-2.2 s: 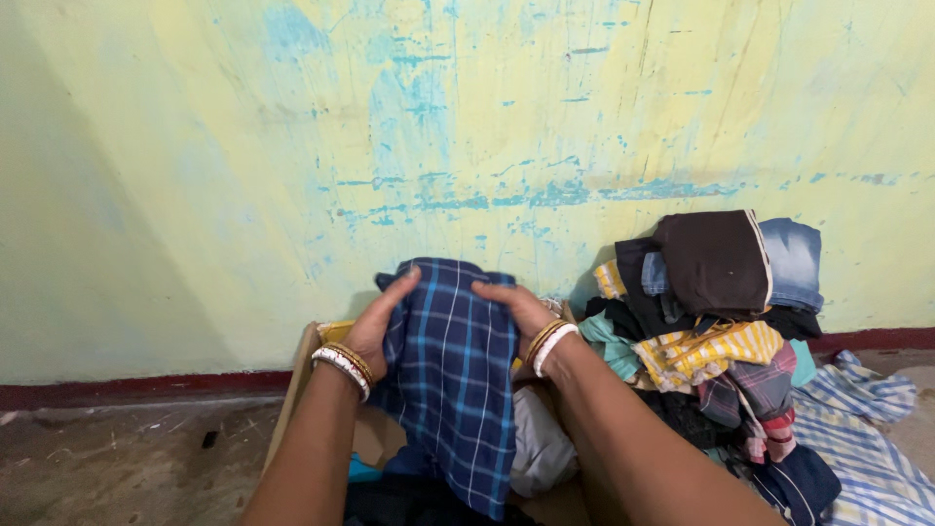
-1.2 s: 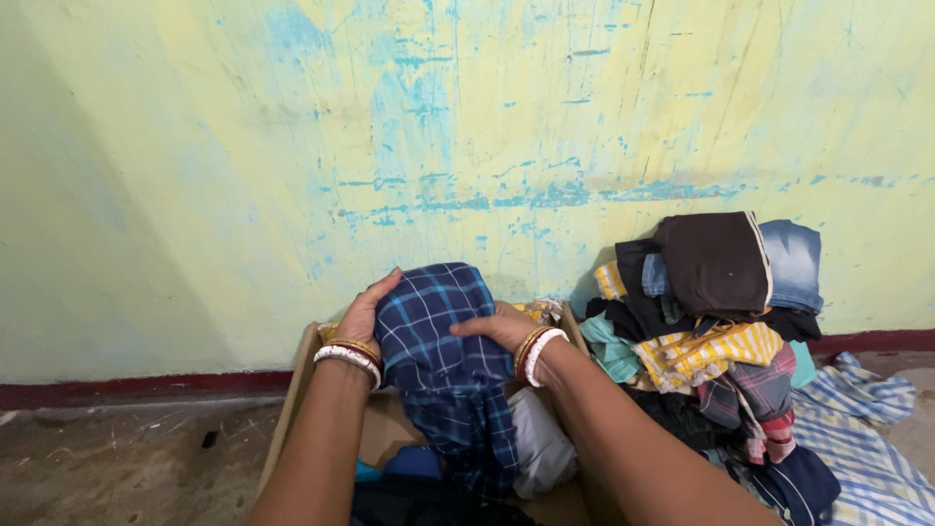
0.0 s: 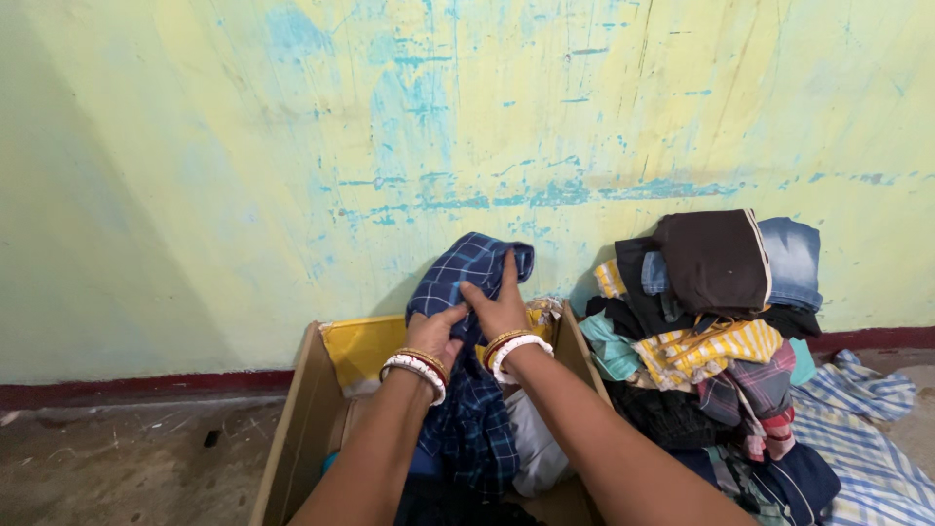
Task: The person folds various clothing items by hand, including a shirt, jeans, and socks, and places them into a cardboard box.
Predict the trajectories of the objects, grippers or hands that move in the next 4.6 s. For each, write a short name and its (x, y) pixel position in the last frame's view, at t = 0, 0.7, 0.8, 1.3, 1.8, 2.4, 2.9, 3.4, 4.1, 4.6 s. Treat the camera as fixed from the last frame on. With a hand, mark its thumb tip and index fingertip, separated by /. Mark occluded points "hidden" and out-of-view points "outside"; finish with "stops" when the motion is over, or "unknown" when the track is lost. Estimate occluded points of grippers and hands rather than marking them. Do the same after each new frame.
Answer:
navy blue plaid shirt: (467, 336) (469, 338) (469, 338) (460, 331) (460, 333) (457, 369) (457, 326) (464, 327) (461, 342) (460, 317)
left hand: (462, 304)/(445, 301) (421, 302)/(416, 336) (416, 326)/(401, 311) (453, 346)/(410, 263) (429, 325)/(415, 242) (427, 324)/(428, 262) (454, 358)/(404, 273) (436, 321)/(415, 255) (449, 354)/(434, 251) (458, 347)/(417, 247)
right hand: (462, 283)/(512, 252) (498, 282)/(523, 243) (495, 282)/(518, 244) (480, 274)/(493, 250) (479, 280)/(475, 261) (439, 282)/(460, 254) (471, 251)/(466, 227) (486, 254)/(471, 244) (444, 275)/(466, 233) (479, 236)/(462, 243)

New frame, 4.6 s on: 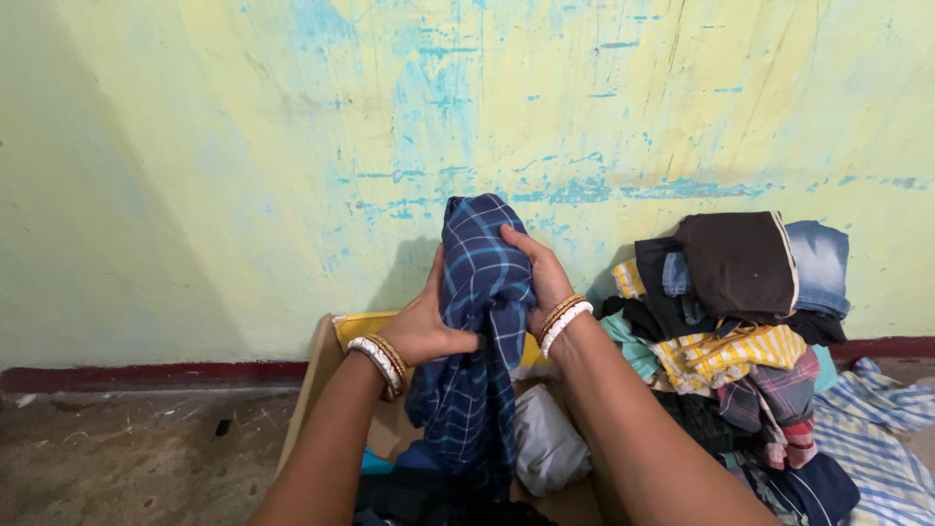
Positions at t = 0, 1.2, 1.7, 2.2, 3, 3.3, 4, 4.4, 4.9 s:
navy blue plaid shirt: (479, 310) (480, 301) (467, 324) (466, 303) (459, 310) (459, 324) (457, 294) (451, 301) (453, 307)
left hand: (477, 341)/(437, 238) (475, 315)/(448, 248) (451, 261)/(441, 245) (410, 250)/(442, 231) (409, 249)/(424, 235) (409, 258)/(416, 270) (399, 257)/(406, 236) (403, 265)/(434, 253) (402, 255)/(407, 240)
right hand: (502, 228)/(482, 235) (513, 242)/(494, 251) (470, 262)/(477, 244) (501, 244)/(471, 251) (485, 248)/(461, 259) (484, 253)/(462, 248) (496, 230)/(470, 222) (485, 242)/(455, 249) (478, 264)/(459, 259)

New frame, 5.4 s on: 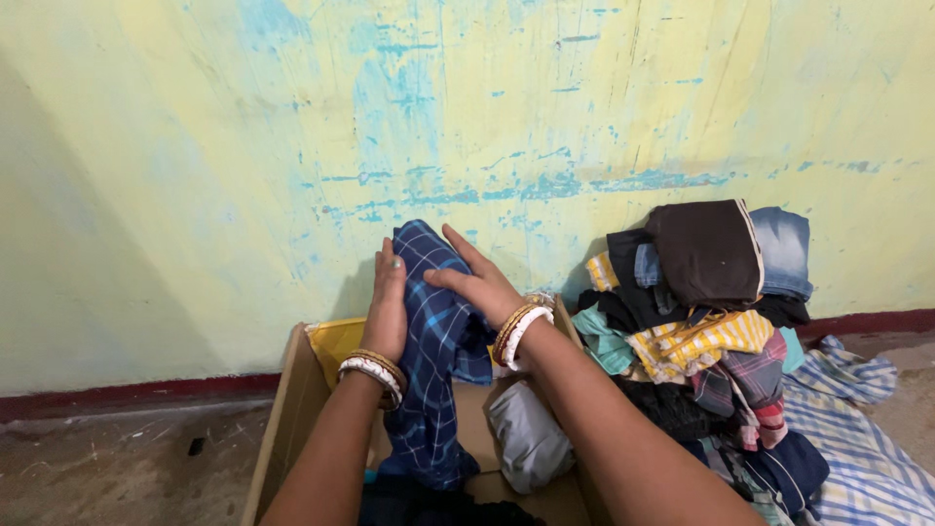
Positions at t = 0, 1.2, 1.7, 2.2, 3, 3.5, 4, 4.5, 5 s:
navy blue plaid shirt: (434, 324) (430, 300) (481, 295) (513, 279) (517, 315) (497, 348) (498, 330) (503, 288) (525, 283)
left hand: (395, 256)/(384, 234) (361, 243)/(383, 223) (438, 235)/(439, 210) (459, 242)/(497, 243) (497, 257)/(463, 234) (464, 247)/(460, 250) (441, 244)/(433, 235) (456, 271)/(481, 269) (481, 223)/(525, 233)
right hand: (430, 275)/(446, 227) (468, 278)/(452, 257) (491, 249)/(469, 264) (562, 230)/(521, 246) (524, 274)/(515, 258) (500, 307)/(505, 279) (512, 277)/(518, 243) (564, 222)/(558, 221) (574, 233)/(562, 220)

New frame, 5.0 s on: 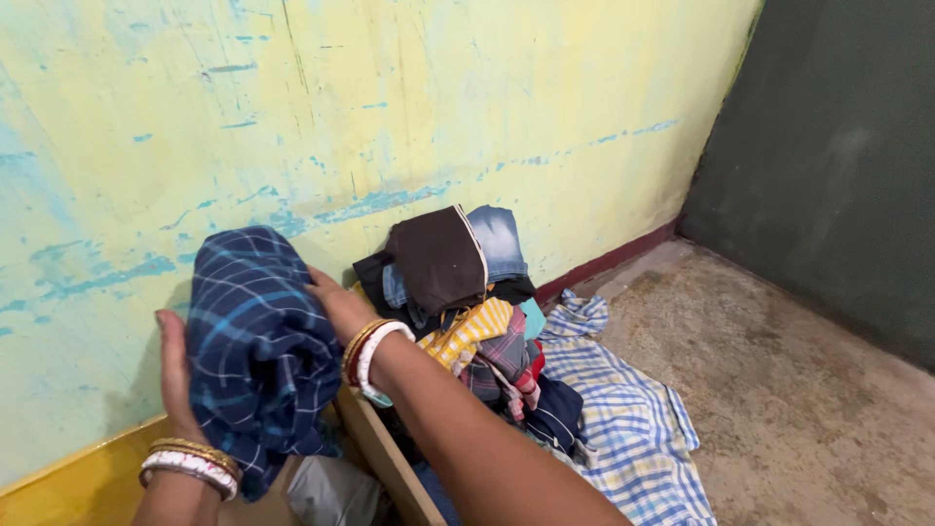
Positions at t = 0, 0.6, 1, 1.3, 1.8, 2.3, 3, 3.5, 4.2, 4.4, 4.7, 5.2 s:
navy blue plaid shirt: (263, 348) (283, 328) (254, 352) (265, 355) (252, 371) (237, 373) (258, 360) (214, 359) (242, 370) (242, 357) (235, 328) (224, 338)
left hand: (159, 304)/(240, 295) (226, 316)/(293, 294) (173, 312)/(245, 282) (199, 318)/(213, 299) (187, 335)/(189, 336) (159, 335)/(163, 362) (185, 362)/(215, 354) (160, 348)/(212, 332) (157, 326)/(197, 301) (138, 323)/(172, 305) (147, 328)/(213, 317) (127, 332)/(200, 307)
right hand: (308, 276)/(298, 264) (330, 258)/(293, 271) (316, 288)/(310, 287) (303, 279)/(279, 307) (306, 305)/(282, 328) (277, 292)/(258, 325) (303, 275)/(289, 292) (276, 290)/(259, 305) (250, 307)/(232, 335) (247, 309)/(229, 322) (256, 283)/(234, 299) (276, 281)/(269, 311)

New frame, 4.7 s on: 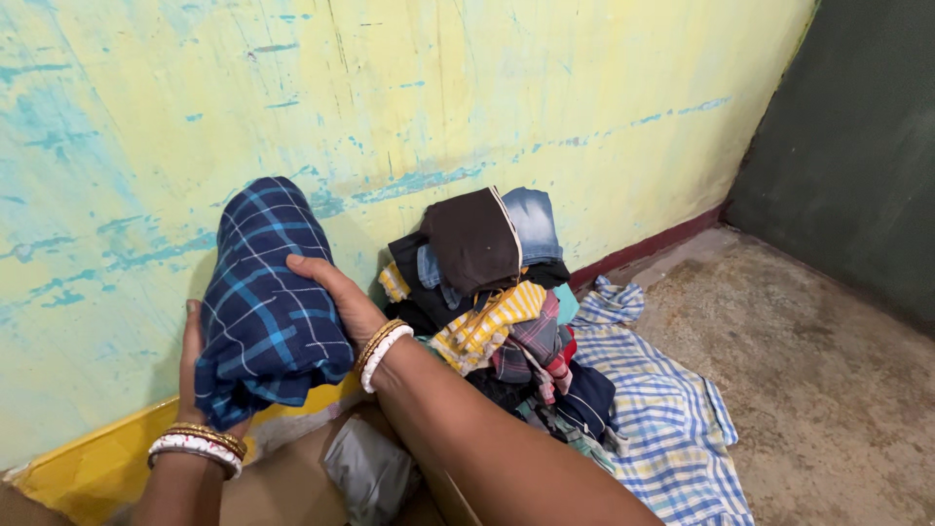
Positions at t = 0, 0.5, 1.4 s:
navy blue plaid shirt: (272, 302) (261, 311) (231, 317)
left hand: (190, 299)/(251, 291) (171, 302)/(239, 280) (160, 312)/(175, 308)
right hand: (292, 258)/(271, 274) (311, 258)/(303, 288) (304, 262)/(261, 313)

